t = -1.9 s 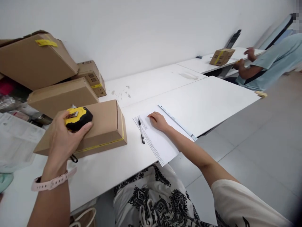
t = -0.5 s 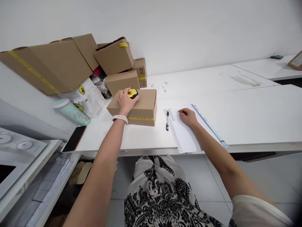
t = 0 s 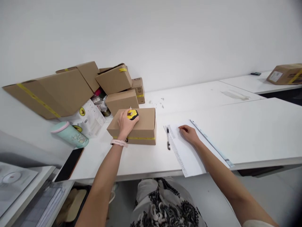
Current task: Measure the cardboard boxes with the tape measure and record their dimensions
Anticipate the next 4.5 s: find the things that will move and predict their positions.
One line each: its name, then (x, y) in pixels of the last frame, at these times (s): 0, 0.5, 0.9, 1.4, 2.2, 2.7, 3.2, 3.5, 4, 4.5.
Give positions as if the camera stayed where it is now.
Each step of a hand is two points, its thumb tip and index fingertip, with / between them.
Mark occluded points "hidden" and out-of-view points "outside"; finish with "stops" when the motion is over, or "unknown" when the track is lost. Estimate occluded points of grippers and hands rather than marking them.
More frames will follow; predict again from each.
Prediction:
yellow and black tape measure: (133, 115) (109, 121) (118, 124) (129, 120) (104, 123) (105, 124) (105, 127) (101, 133) (94, 132) (94, 133)
cardboard box with yellow tape stripe: (137, 126) (137, 126) (142, 130) stops
left hand: (137, 117)/(131, 110) (106, 118)/(109, 115) (114, 119)/(119, 117) (125, 112)/(132, 113) (100, 115)/(104, 116) (101, 118)/(106, 118) (100, 120)/(106, 121) (95, 126)/(102, 126) (89, 125)/(95, 127) (88, 127)/(95, 128)
right hand: (182, 130)/(179, 130) (181, 130)/(179, 130) (166, 115)/(163, 119) (143, 110)/(150, 116) (160, 113)/(164, 116) (156, 112)/(161, 115) (156, 113)/(157, 113) (153, 114)/(153, 115) stops

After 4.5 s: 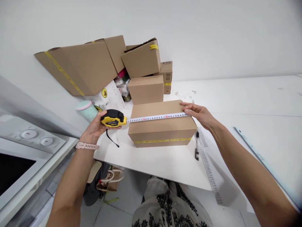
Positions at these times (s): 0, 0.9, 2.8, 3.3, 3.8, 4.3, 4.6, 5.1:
yellow and black tape measure: (114, 119) (206, 215) (119, 161) (111, 149) (127, 117) (189, 176) (203, 158) (209, 163)
cardboard box with yellow tape stripe: (162, 124) (162, 124) (158, 126) (162, 122) (161, 112) stops
left hand: (108, 111)/(115, 113) outside/(204, 175) (117, 170)/(119, 144) (100, 166)/(110, 131) (122, 122)/(126, 105) (189, 180)/(190, 155) (210, 153)/(208, 147) (213, 152)/(210, 147)
right hand: (185, 111)/(185, 112) (175, 90)/(176, 92) (198, 128)/(196, 128) (203, 124)/(202, 110) (188, 103)/(190, 101) (194, 90)/(190, 85) (182, 85)/(178, 85) (176, 90)/(178, 92)

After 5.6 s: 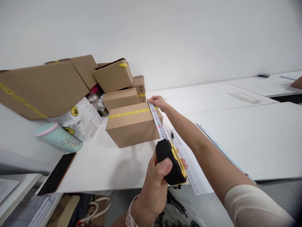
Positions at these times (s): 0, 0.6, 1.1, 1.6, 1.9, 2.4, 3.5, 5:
yellow and black tape measure: (171, 162) (170, 168) (179, 177) (176, 171) (160, 154) (155, 151) (153, 151) (153, 151)
black and clear pen: (173, 137) (173, 137) (173, 137) (173, 137) (173, 137) (187, 132) (192, 130) (194, 134)
left hand: (169, 157)/(173, 148) (181, 187)/(148, 136) (191, 203)/(166, 140) (184, 189)/(168, 140) (161, 161)/(160, 136) (157, 154)/(159, 141) (198, 176)/(188, 154) (198, 176)/(189, 152)
right hand: (146, 101)/(150, 102) (165, 86)/(167, 91) (195, 109)/(186, 109) (174, 134)/(170, 147) (171, 138)/(176, 135) (184, 130)/(179, 130) (182, 135)/(183, 140) (182, 142)/(186, 143)

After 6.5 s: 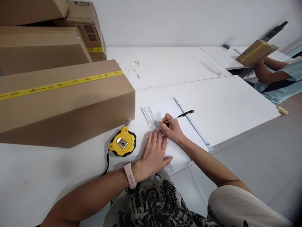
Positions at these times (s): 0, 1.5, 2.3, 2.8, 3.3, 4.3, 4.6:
black and clear pen: (178, 117) (178, 117) (179, 116) (178, 116) (180, 116) (162, 127) (157, 130)
left hand: (173, 156)/(165, 136) (172, 156)/(165, 136) (173, 156)/(164, 136) (173, 156)/(165, 136) (172, 156)/(165, 136) (166, 148)/(166, 135) (135, 143)/(122, 128)
right hand: (159, 123)/(164, 125) (161, 122)/(165, 125) (161, 122)/(165, 124) (161, 123)/(165, 124) (162, 122)/(166, 124) (166, 117)/(156, 112) (165, 117)/(157, 114)

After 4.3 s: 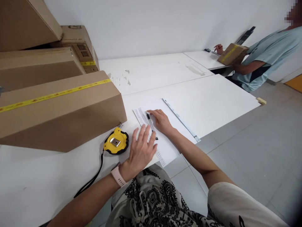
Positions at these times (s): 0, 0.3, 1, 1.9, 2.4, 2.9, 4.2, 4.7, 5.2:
yellow and black tape measure: (116, 142) (121, 140) (117, 167) (24, 180) outside hidden outside outside outside
cardboard box with yellow tape stripe: (62, 112) (62, 112) (62, 112) (62, 112) (74, 134) (90, 143) (90, 148) (87, 146) (96, 153)
left hand: (155, 143)/(155, 132) (128, 142)/(115, 129) (122, 171)/(110, 144) (25, 189)/(5, 152) outside unknown
right hand: (156, 117)/(147, 113) (155, 117)/(148, 114) (123, 144)/(132, 141) (124, 108)/(127, 111) (117, 100)/(127, 108) (121, 102)/(132, 110) (137, 125)/(134, 125) (136, 126)/(133, 126) (135, 127)/(132, 127)

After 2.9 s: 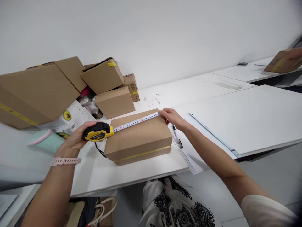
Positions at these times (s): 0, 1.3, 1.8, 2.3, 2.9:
cardboard box with yellow tape stripe: (138, 137) (140, 137) (138, 136) (141, 143) (142, 143)
right hand: (158, 112)/(164, 117) (168, 126)/(166, 126) (168, 128)/(165, 128) stops

